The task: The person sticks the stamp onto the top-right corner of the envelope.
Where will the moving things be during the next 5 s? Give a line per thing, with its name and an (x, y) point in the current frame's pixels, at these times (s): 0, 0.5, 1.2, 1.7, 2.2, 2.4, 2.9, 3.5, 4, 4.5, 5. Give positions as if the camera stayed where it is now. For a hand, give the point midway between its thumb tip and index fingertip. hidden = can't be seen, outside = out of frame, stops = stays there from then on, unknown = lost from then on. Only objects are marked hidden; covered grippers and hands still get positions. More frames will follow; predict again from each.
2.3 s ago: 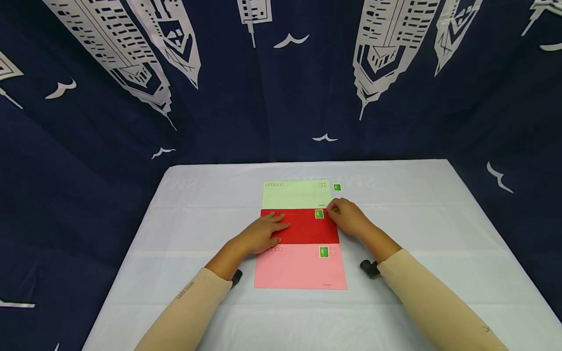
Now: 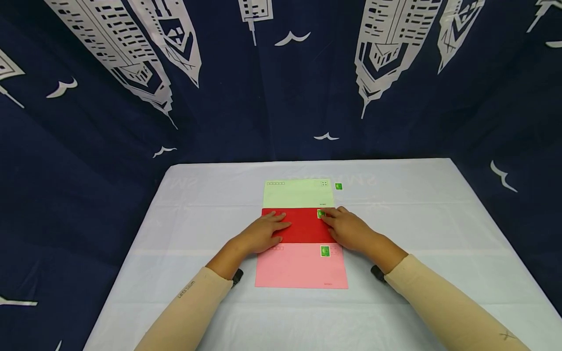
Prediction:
right hand: (331, 224) (330, 223) (328, 218) (327, 216) (327, 214) (327, 214) (326, 214) (326, 214) (326, 214) (326, 211) (331, 201)

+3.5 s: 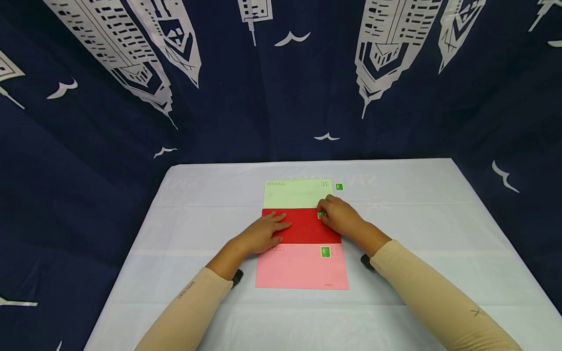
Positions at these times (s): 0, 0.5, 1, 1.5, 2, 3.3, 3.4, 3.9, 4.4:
left hand: (292, 232) (293, 232) (292, 229) (290, 216) (290, 209) (287, 197) stops
right hand: (326, 214) (326, 215) (327, 211) (332, 201) (338, 200) (352, 189) (352, 188) stops

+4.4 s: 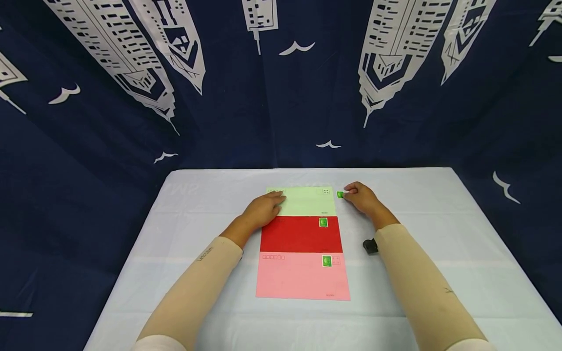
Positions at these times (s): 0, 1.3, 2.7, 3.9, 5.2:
green postage stamp: (341, 194) (340, 194) (340, 191) (323, 190) (321, 192)
right hand: (351, 192) (351, 194) (350, 192) (333, 191) (331, 192)

